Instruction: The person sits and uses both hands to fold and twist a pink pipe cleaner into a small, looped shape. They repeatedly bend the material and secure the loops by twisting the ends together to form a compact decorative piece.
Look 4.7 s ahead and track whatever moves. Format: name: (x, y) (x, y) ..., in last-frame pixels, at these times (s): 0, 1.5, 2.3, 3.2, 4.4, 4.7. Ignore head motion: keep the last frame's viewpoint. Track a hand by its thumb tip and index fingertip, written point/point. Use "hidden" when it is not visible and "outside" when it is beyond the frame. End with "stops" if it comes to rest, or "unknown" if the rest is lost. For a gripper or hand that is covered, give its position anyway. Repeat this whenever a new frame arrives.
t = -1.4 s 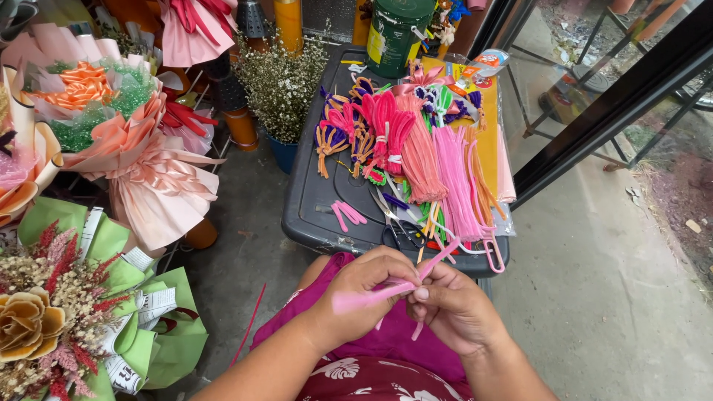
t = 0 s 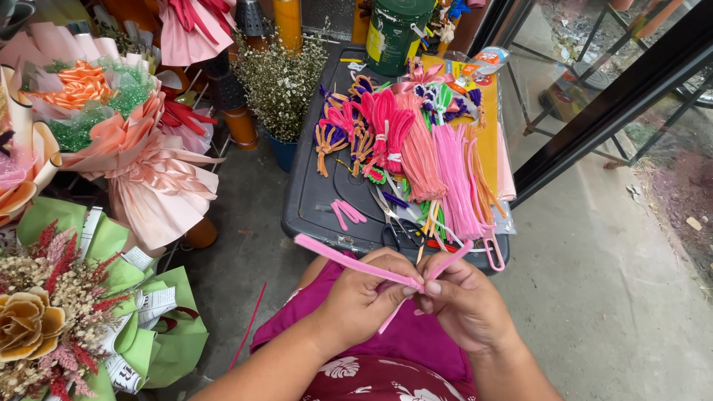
long pink pipe cleaner with folded strands: (419, 286) (415, 280) (414, 268) (437, 260) (412, 289) (415, 258)
left hand: (415, 286)/(421, 282) (417, 284)/(419, 261) (417, 295)/(422, 299) (410, 293)/(415, 292) (418, 296)/(422, 275) (412, 254)/(409, 247)
right hand: (427, 286)/(429, 281) (420, 287)/(423, 282) (427, 271)/(423, 277) (450, 260)/(450, 273) (420, 295)/(424, 294) (448, 290)/(455, 274)

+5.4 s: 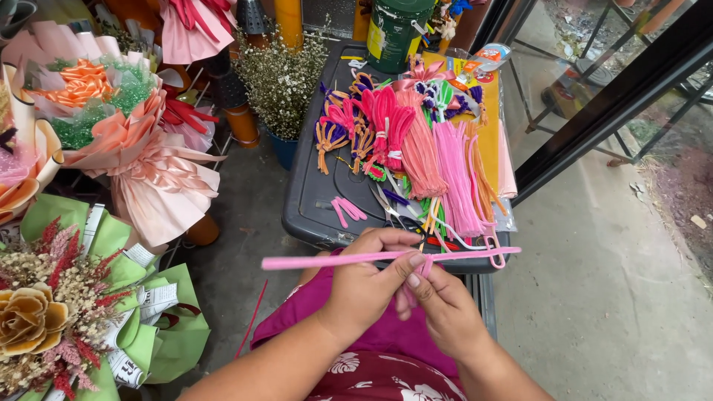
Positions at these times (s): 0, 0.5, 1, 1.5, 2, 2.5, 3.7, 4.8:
long pink pipe cleaner with folded strands: (419, 261) (418, 253) (421, 254) (418, 258) (417, 259) (422, 258) (411, 261) (345, 227)
left hand: (417, 255)/(415, 239) (428, 249)/(433, 251) (427, 253)/(425, 257) (424, 253)/(427, 253) (423, 254)/(424, 257) (422, 259)/(427, 261) (413, 259)/(430, 277) (357, 236)/(374, 231)
right hand: (411, 276)/(400, 298) (410, 275)/(407, 301) (415, 276)/(397, 290) (423, 275)/(410, 278) (410, 279)/(396, 295) (416, 272)/(405, 291) (426, 258)/(429, 262) (408, 187)/(408, 179)

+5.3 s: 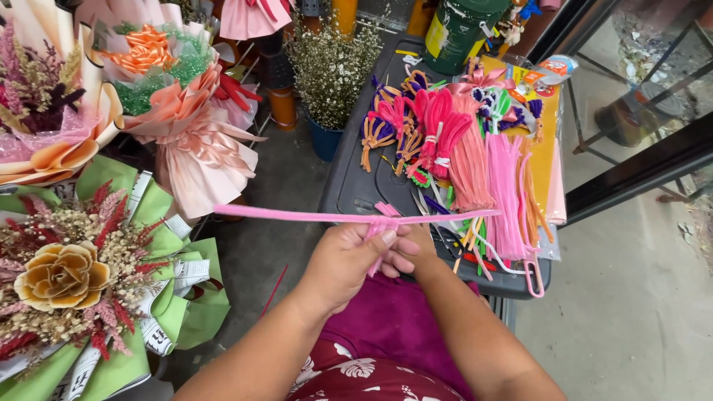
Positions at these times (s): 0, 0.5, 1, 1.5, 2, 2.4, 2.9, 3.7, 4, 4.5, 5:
long pink pipe cleaner with folded strands: (383, 224) (406, 232) (412, 231) (411, 228) (435, 238) (453, 231) (441, 234) (440, 260) (458, 274) (446, 270) (457, 269)
short folded pink pipe cleaner piece: (382, 209) (382, 214) (399, 234) (415, 253) (454, 256) (475, 254) (452, 273) (539, 313) (506, 306) (507, 300) (584, 297)
short folded pink pipe cleaner piece: (390, 209) (395, 214) (415, 206) (435, 199) hidden hidden hidden (426, 238) stops
left hand: (392, 232)/(410, 230) (415, 242)/(434, 240) (428, 241)/(444, 241) (426, 239)/(426, 225) (460, 248)/(450, 237) (450, 251)/(443, 229) (443, 237)/(452, 239) (455, 266)/(464, 267) (484, 293)/(481, 282) (475, 284)/(474, 285) (438, 289)/(472, 271)
right hand: (384, 234)/(378, 226) (402, 232)/(401, 233) (401, 223)/(403, 225) (432, 224)/(439, 216) (453, 280)/(448, 275) (467, 272)/(466, 285) (436, 306)/(446, 268) (548, 300)/(575, 297) (517, 295)/(539, 286) (513, 297)/(524, 278) (618, 291)/(640, 289)

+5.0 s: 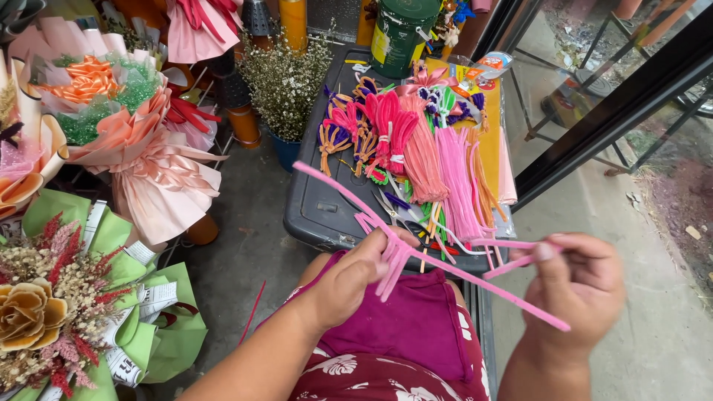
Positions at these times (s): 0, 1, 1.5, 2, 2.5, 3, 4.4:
long pink pipe cleaner with folded strands: (398, 247) (419, 264) (414, 256) (412, 253) (412, 259) (411, 259) (411, 265)
short folded pink pipe cleaner piece: (509, 255) (425, 282) (424, 260) (422, 260) (423, 282) (422, 279) (430, 285)
left hand: (381, 266)/(413, 248) (423, 266)/(427, 258) (417, 258)/(420, 260) (416, 257)/(418, 252) (425, 269)/(427, 268) (425, 269)/(421, 277) (427, 276)/(425, 284)
right hand: (540, 247)/(557, 242) (428, 277)/(439, 262) (424, 266)/(429, 254) (425, 271)/(430, 257) (432, 276)/(432, 267) (430, 275)/(431, 267) (439, 279)/(434, 280)

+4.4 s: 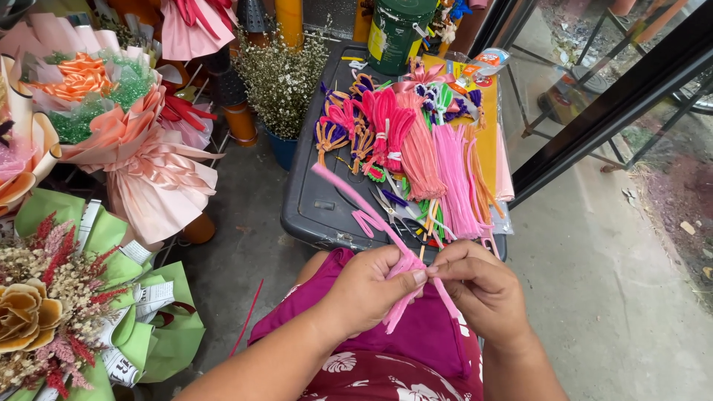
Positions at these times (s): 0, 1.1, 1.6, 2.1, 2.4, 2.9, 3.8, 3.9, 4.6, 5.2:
long pink pipe cleaner with folded strands: (409, 263) (420, 252) (415, 247) (407, 233) (420, 238) (421, 261) (415, 245) (416, 246) (413, 251) (410, 254)
left hand: (425, 274)/(422, 282) (430, 278)/(428, 269) (420, 267)/(426, 263) (409, 254)/(415, 263) (414, 286)/(411, 224) (423, 263)/(426, 245) (415, 245)/(428, 241) (418, 246)/(431, 244) (422, 249)/(435, 252) (424, 260)/(438, 257)
right hand: (437, 277)/(432, 278) (439, 263)/(448, 256) (435, 259)/(432, 247) (441, 257)/(453, 248) (410, 268)/(410, 244) (427, 265)/(417, 297) (404, 269)/(395, 290) (397, 274)/(385, 291) (408, 272)/(402, 292) (408, 276)/(398, 299)

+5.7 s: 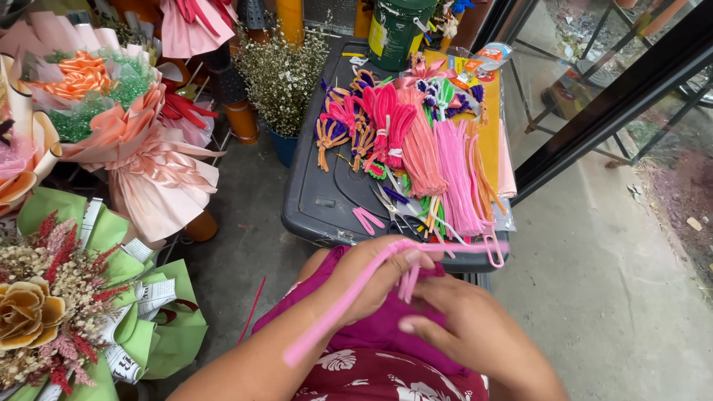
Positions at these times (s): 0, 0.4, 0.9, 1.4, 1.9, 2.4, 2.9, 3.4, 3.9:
long pink pipe cleaner with folded strands: (405, 247) (417, 261) (421, 267) (421, 269) (405, 242) (409, 244) (412, 250) (424, 261) (424, 264)
left hand: (420, 251)/(433, 268) (429, 265)/(425, 293) (433, 275)/(422, 306) (433, 282)/(412, 312) (416, 248)/(446, 248) (420, 252)/(422, 280) (425, 260)/(440, 266) (431, 268)/(430, 297) (436, 274)/(427, 310)
right hand: (401, 326)/(403, 296) (422, 264)/(420, 252) (430, 262)/(433, 269) (433, 261)/(431, 266) (466, 276)/(466, 264) (420, 271)/(405, 279) (411, 278)/(404, 287) (424, 261)/(420, 254) (434, 260)/(434, 265)

